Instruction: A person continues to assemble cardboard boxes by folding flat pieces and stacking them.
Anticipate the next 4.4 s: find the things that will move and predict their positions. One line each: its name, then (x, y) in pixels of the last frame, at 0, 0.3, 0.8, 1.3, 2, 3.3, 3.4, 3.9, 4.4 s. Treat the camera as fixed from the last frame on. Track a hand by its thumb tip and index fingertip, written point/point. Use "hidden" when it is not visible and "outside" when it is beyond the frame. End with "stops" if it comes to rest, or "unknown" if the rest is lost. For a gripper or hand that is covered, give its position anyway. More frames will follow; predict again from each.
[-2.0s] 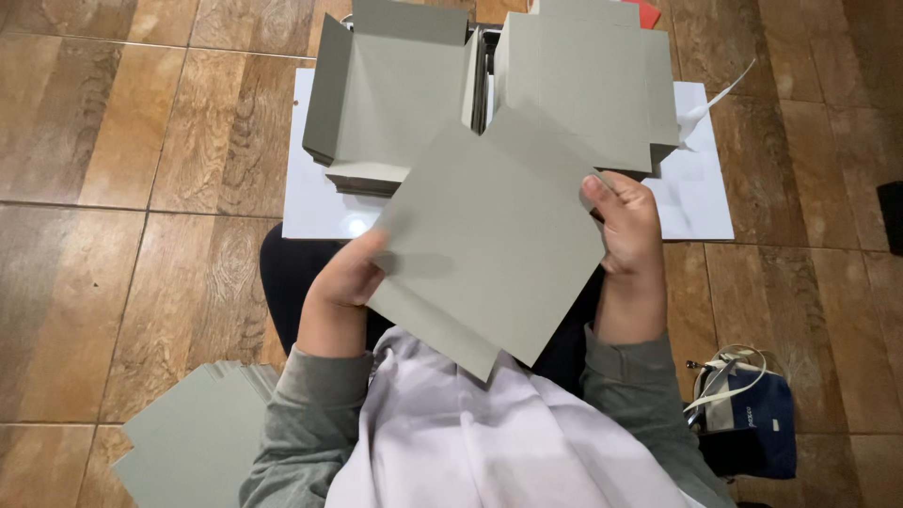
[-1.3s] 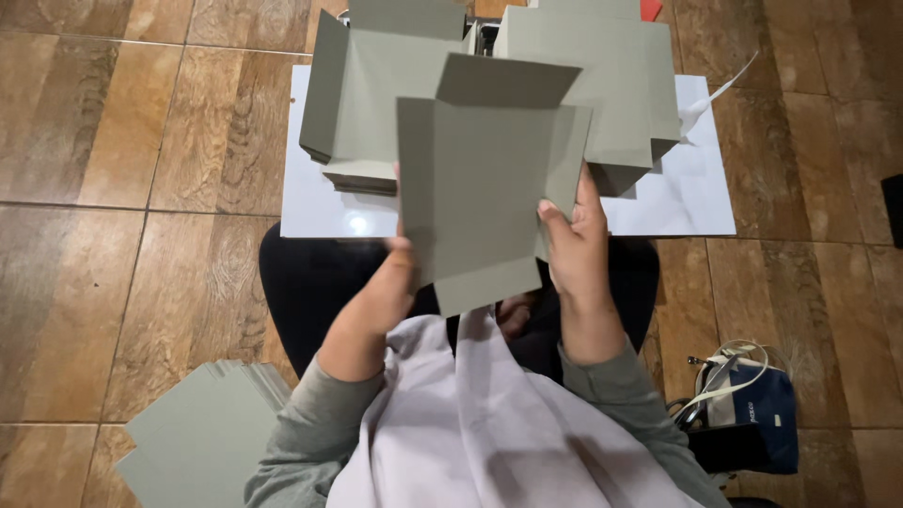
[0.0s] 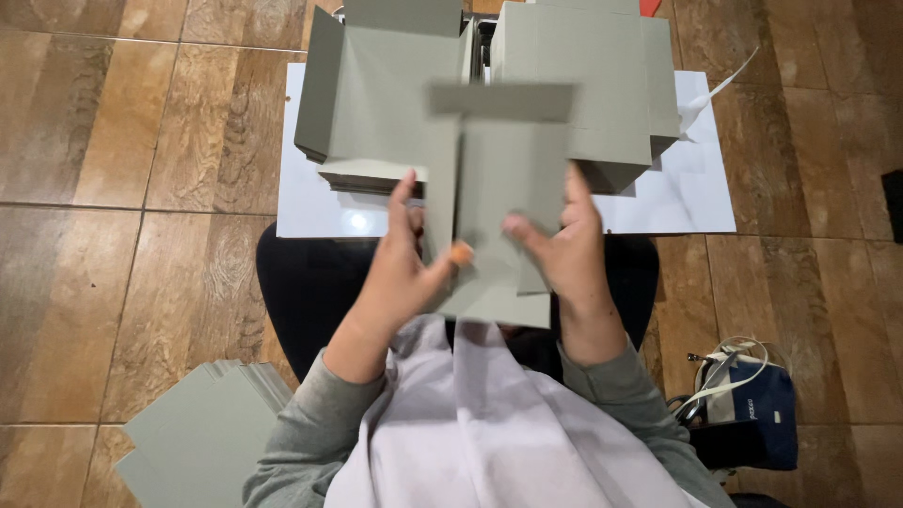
grey-green cardboard box blank: (501, 205) (443, 132) (389, 85) (397, 87) (390, 82) stops
grey-green cardboard box blank: (590, 73) (590, 73) (590, 73) (590, 73) (664, 78) (475, 208) (477, 207) (491, 220) (454, 222)
left hand: (465, 250)/(408, 176) (346, 172)/(360, 156) (313, 94)/(298, 127) (342, 108)/(311, 34) (376, 157)/(310, 60) (394, 246)/(375, 198) (401, 247)/(384, 193) (421, 255)/(413, 200) (319, 211)/(401, 192)
right hand: (503, 218)/(554, 144) (608, 188)/(587, 138) (591, 191)/(579, 163) (603, 169)/(604, 154) (725, 176)/(741, 166) (585, 198)/(551, 192) (567, 206)/(549, 191) (573, 193)/(561, 192) (491, 241)/(516, 205)

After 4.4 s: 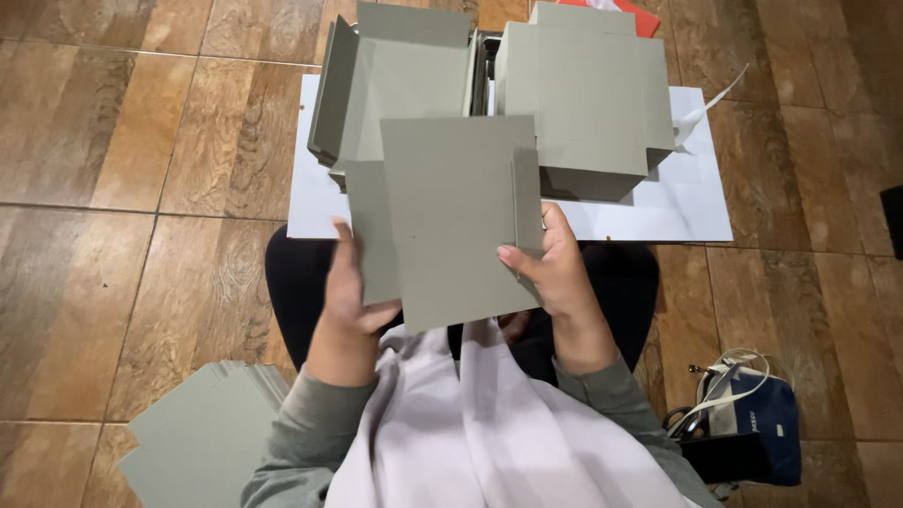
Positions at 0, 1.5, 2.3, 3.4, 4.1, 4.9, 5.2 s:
grey-green cardboard box blank: (459, 223) (471, 203) (490, 194) (479, 199) (466, 209) (393, 97) (401, 96)
left hand: (331, 210)/(408, 195) (416, 182)/(427, 208) (404, 240)/(404, 201) (414, 204)/(419, 169) (428, 204)/(423, 185) (313, 89)/(316, 108) (330, 89)/(323, 70)
right hand: (493, 243)/(518, 209) (532, 194)/(530, 179) (632, 149)/(576, 153) (553, 208)/(545, 169) (499, 220)/(514, 194) (545, 191)/(546, 160) (545, 194)/(542, 175)

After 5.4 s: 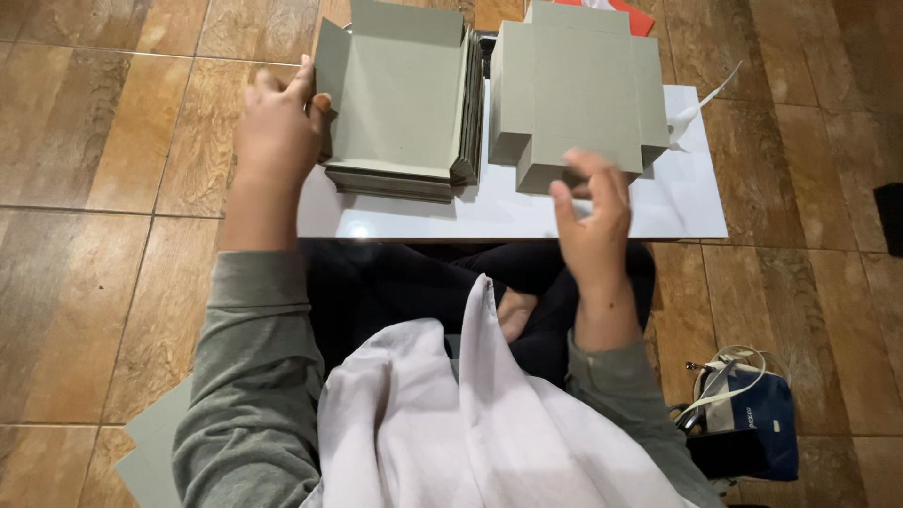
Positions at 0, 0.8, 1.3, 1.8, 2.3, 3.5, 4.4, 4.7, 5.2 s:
grey-green cardboard box blank: (580, 87) (532, 142) (486, 223) (480, 220) (489, 212) (497, 197) (473, 141) (470, 211) (470, 199)
left hand: (323, 97)/(306, 57) (390, 211)/(396, 125) (403, 235)/(407, 214) (388, 235)/(393, 210) (415, 225)/(393, 167) (448, 228)/(455, 209) (407, 233)/(392, 189) (329, 197)/(396, 185) (383, 182)/(425, 165)
right hand: (559, 184)/(567, 158) (630, 177)/(650, 205) (562, 229)/(563, 187) (579, 196)/(546, 182) (535, 195)/(535, 175) (557, 176)/(552, 165) (559, 250)/(539, 184) (539, 230)/(544, 180) (560, 182)/(538, 162)

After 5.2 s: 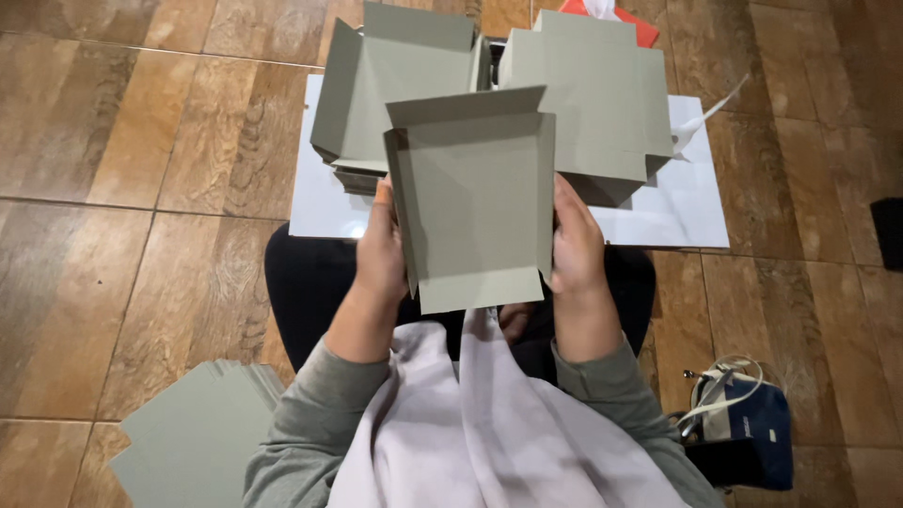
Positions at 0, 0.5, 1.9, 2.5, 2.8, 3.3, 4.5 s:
grey-green cardboard box blank: (476, 200) (490, 245) (395, 90) (408, 98) stops
grey-green cardboard box blank: (590, 93) (590, 93) (590, 93) (590, 94) (595, 90) (502, 212) (506, 205)
left hand: (391, 180)/(433, 165) (463, 208)/(461, 199) (314, 94)/(309, 65) (344, 112)/(301, 59) (341, 95)/(297, 42) (391, 235)/(424, 211) (445, 222)/(406, 165)
right hand: (566, 185)/(545, 165) (542, 176)/(537, 167) (571, 202)/(572, 180) (562, 181)/(587, 142) (669, 178)/(648, 183) (570, 215)/(582, 174) (544, 197)/(548, 190)

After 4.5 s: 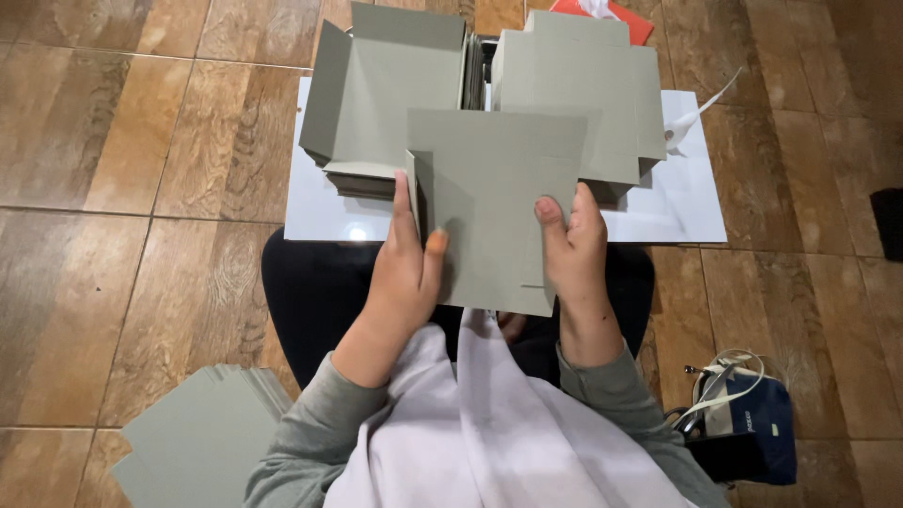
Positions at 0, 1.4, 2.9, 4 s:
grey-green cardboard box blank: (494, 209) (501, 179) (484, 193) (473, 208)
left hand: (437, 224)/(397, 168) (436, 210)/(431, 238) (396, 221)/(413, 166) (424, 206)/(423, 191)
right hand: (538, 197)/(542, 190) (550, 177)/(563, 154) (569, 206)/(549, 176) (513, 227)/(503, 212)

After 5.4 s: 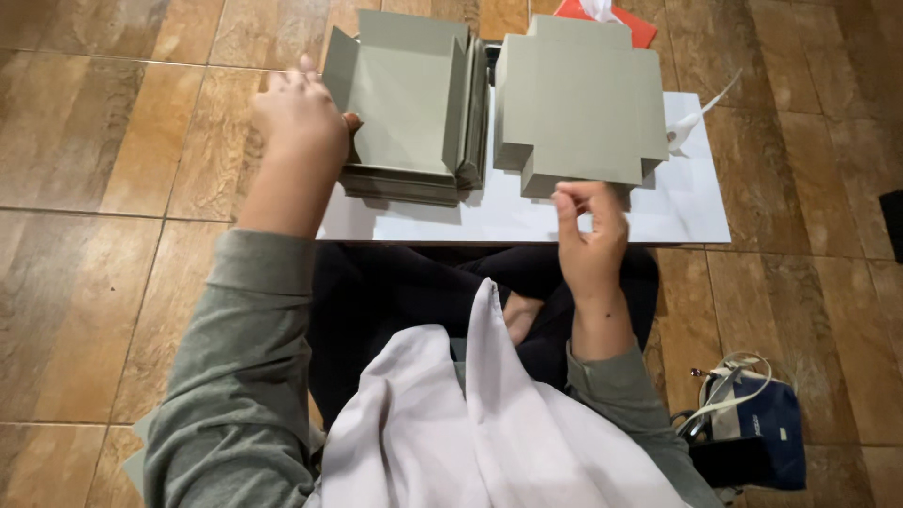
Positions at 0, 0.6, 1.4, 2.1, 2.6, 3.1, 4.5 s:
grey-green cardboard box blank: (583, 102) (589, 107) (488, 193) (486, 234) (454, 198) (450, 159) (481, 244)
left hand: (360, 115)/(302, 57) (489, 190)/(485, 121) (433, 214)/(436, 202) (438, 202)/(430, 207) (398, 168)/(385, 177) (424, 206)/(406, 186) (446, 225)/(440, 219)
right hand: (564, 193)/(560, 191) (602, 181)/(588, 164) (552, 193)/(572, 160) (545, 195)/(532, 183) (510, 214)/(507, 215) (511, 228)/(537, 185) (503, 233)/(514, 208)

